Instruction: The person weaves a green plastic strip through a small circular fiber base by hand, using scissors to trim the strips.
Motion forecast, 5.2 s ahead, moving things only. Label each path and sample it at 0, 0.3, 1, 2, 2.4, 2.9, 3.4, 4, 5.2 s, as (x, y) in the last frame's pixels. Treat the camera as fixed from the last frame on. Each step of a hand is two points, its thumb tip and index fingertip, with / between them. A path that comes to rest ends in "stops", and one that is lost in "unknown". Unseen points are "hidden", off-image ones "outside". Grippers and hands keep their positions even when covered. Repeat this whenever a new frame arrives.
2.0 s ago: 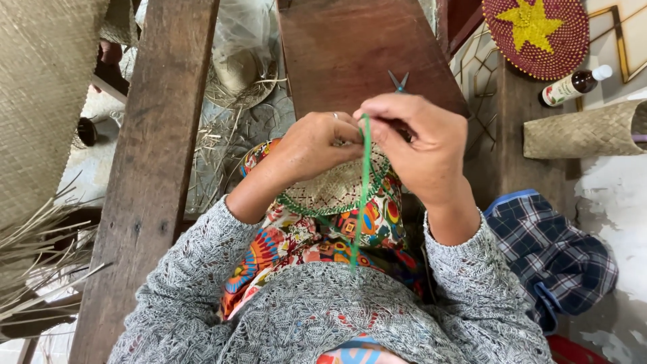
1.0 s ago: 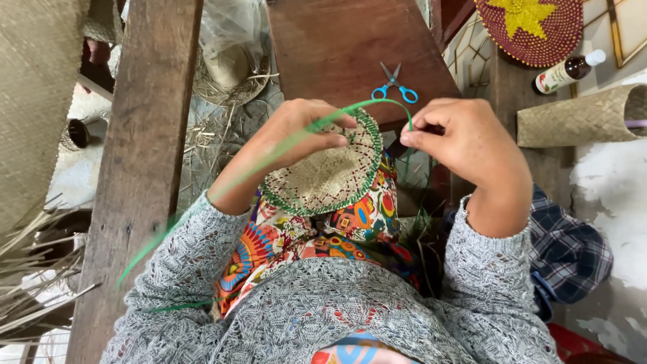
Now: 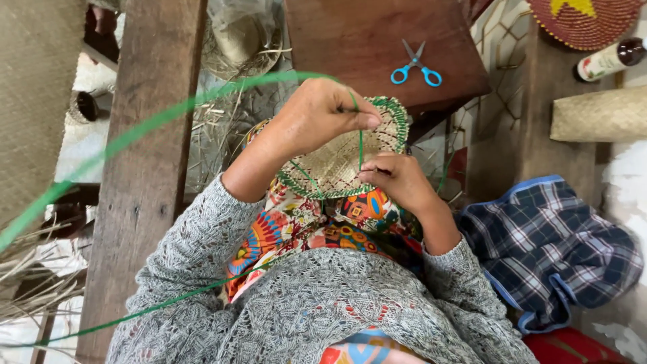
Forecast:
long green plastic strip: (222, 89) (206, 52) (106, 94) (180, 127) (124, 123) (127, 127) (165, 118) (184, 117) (165, 118)
metal weaving needle: hidden hidden hidden (373, 119) (364, 118) (355, 120) (362, 119) (361, 121) (350, 126)
left hand: (380, 121)/(374, 124) (370, 107)/(367, 114) (327, 116)/(330, 102) (326, 124)/(336, 121) (329, 122)/(337, 121) (329, 122)/(329, 124) (322, 134)/(329, 125) (323, 134)/(329, 126) (331, 125)/(333, 125)
right hand: (358, 176)/(360, 177) (368, 167)/(364, 164) (380, 155)/(382, 157) (384, 110)/(394, 111) (383, 104)/(393, 107) (377, 104)/(386, 107) (382, 105)/(393, 106) (377, 104)/(388, 108) (374, 114)/(383, 114)

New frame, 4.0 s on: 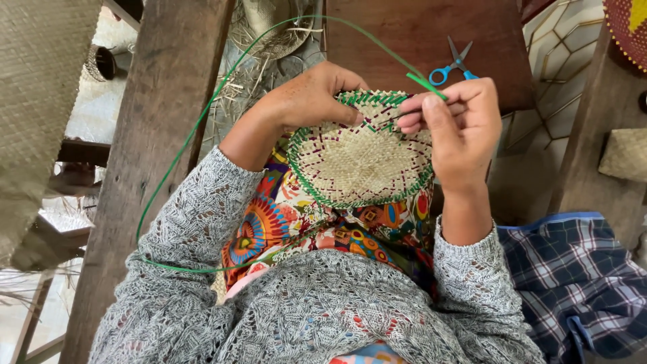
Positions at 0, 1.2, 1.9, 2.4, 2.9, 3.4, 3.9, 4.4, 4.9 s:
long green plastic strip: (222, 83) (203, 82) (200, 83) (209, 83) (196, 83) (190, 86) (196, 85) (191, 81) (176, 77)
metal weaving needle: (409, 113) (397, 116) (398, 118) (406, 111) (390, 116) (389, 118) (392, 117) (400, 118) (398, 119)
left hand: (360, 121)/(367, 113) (370, 113)/(371, 112) (368, 113)/(373, 111) (356, 117)/(362, 109) (358, 118)/(369, 109) (363, 117)/(370, 110) (366, 115)/(373, 107) (379, 121)/(383, 107) (365, 135)/(393, 97)
right hand: (432, 96)/(442, 103) (428, 107)/(435, 108) (430, 108)/(437, 111) (439, 95)/(447, 98) (419, 105)/(427, 103) (417, 110)/(423, 109) (425, 102)/(432, 103) (437, 95)/(441, 93) (433, 99)/(437, 96)

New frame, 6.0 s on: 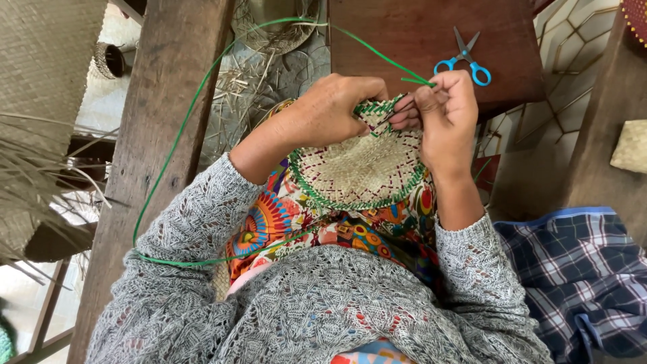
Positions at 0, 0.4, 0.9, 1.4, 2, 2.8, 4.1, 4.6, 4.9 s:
long green plastic strip: (207, 76) (203, 73) (204, 77) (195, 78) (197, 80) (198, 83) (189, 86) stops
metal weaving needle: (397, 113) (397, 113) (396, 117) (395, 114) (385, 115) (383, 117) (375, 123) stops
left hand: (365, 129)/(382, 108) (364, 130)/(382, 105) (362, 132)/(376, 106) (360, 132)/(371, 110) (358, 125)/(364, 109) (351, 144)/(374, 109) (344, 138)/(368, 101) (344, 140)/(366, 105) (342, 140)/(366, 106)
right hand: (425, 85)/(432, 85) (432, 86)/(436, 86) (432, 102)/(437, 99) (417, 87)/(423, 95) (406, 88)/(414, 95) (403, 93)/(410, 98) (400, 95)/(405, 101) stops

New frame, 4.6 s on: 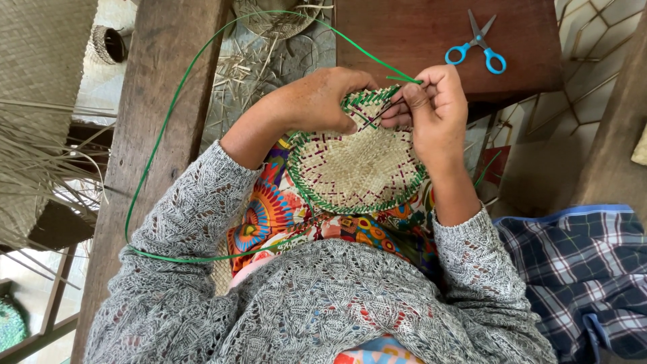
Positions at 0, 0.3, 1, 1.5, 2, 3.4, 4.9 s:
round woven fiber base: (357, 152) (356, 152) (357, 152) (356, 152) (359, 152) (364, 158) (414, 65)
long green plastic strip: (187, 73) (186, 74) (186, 73) (184, 72) (188, 68) (437, 21) (387, 33)
metal weaving needle: (382, 112) (380, 112) (381, 112) (378, 112) (377, 114) (356, 144) hidden
left hand: (350, 129)/(374, 92) (348, 130)/(374, 93) (348, 132)/(372, 98) (347, 130)/(372, 94) (345, 132)/(384, 85) (368, 128)/(396, 70) (377, 32)/(374, 26)
right hand: (410, 82)/(414, 89) (408, 84)/(412, 90) (407, 84)/(412, 90) (405, 85)/(410, 93) (393, 83)/(402, 88) (380, 109)/(391, 113) (369, 141)/(374, 139)

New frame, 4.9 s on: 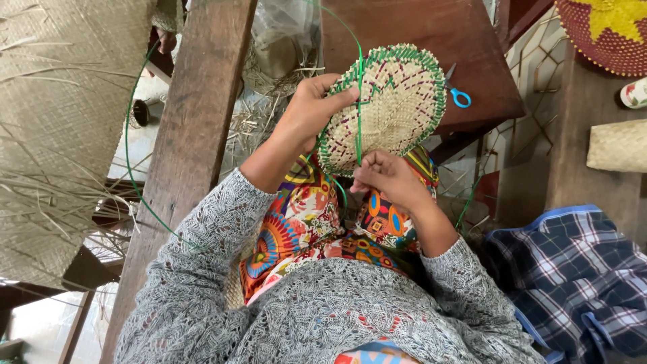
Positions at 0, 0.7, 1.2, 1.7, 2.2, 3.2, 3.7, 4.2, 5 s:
round woven fiber base: (384, 108) (406, 46) outside outside (347, 20) (396, 77) (399, 77) (384, 103) (389, 92)
long green plastic strip: (360, 86) (365, 70) (379, 77) (353, 43) (336, 79) (386, 161) (388, 159) (394, 164) (388, 167)
metal weaving needle: hidden hidden hidden hidden hidden (401, 104) (397, 108) (393, 116) (382, 119)
left hand: (350, 86)/(349, 81) (349, 45)/(351, 44) outside outside (279, 50)/(282, 49) (336, 103)/(341, 108) (345, 108)/(346, 107) (356, 118)/(356, 115) (349, 111)/(349, 111)
right hand: (355, 173)/(360, 171) (408, 160)/(410, 157) (466, 186)/(466, 187) (480, 183)/(478, 191) (489, 102)/(488, 102) (438, 79)/(445, 82) (435, 78)/(439, 81) (410, 85)/(419, 87) (404, 91)/(415, 94)

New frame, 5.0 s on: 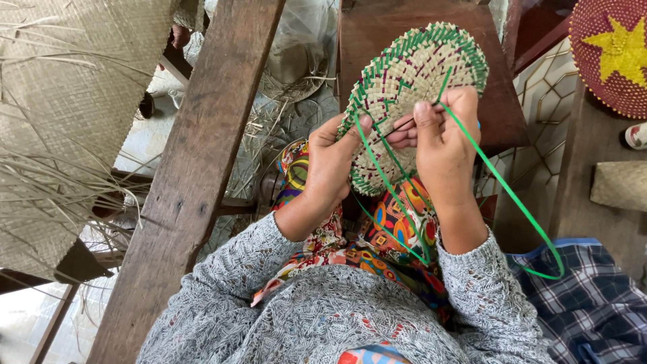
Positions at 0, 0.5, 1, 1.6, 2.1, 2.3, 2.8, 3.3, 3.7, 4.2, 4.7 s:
round woven fiber base: (409, 101) (400, 109) (379, 97) (399, 115) (382, 111) (387, 113) (386, 129) (386, 141) (387, 150) stops
long green plastic strip: (402, 172) (392, 169) (378, 154) (450, 180) (421, 171) (425, 168) (423, 182) (412, 190) (427, 193) (405, 201) (400, 204)
metal weaving needle: (401, 126) (387, 136) (364, 111) (385, 138) (368, 123) (370, 126) (370, 143) (372, 150) (375, 161) (373, 166) (370, 165)
left hand: (370, 116)/(369, 116) (364, 121)/(363, 120) (327, 99)/(334, 101) (344, 132)/(349, 134) (326, 115)/(331, 117) (328, 116)/(335, 117) (330, 137)/(334, 142) (335, 136)/(339, 145) (342, 157)/(339, 157) (351, 163)/(345, 155) (348, 161)/(341, 157)
right hand: (425, 102)/(435, 105) (397, 127)/(401, 130) (403, 185)/(409, 189) (371, 157)/(379, 152) (422, 201)/(428, 205) (414, 200)/(422, 189) (376, 172)/(382, 174) (394, 208)/(397, 208) (361, 186)/(368, 186) (364, 188)/(368, 194) (369, 201)/(373, 206)

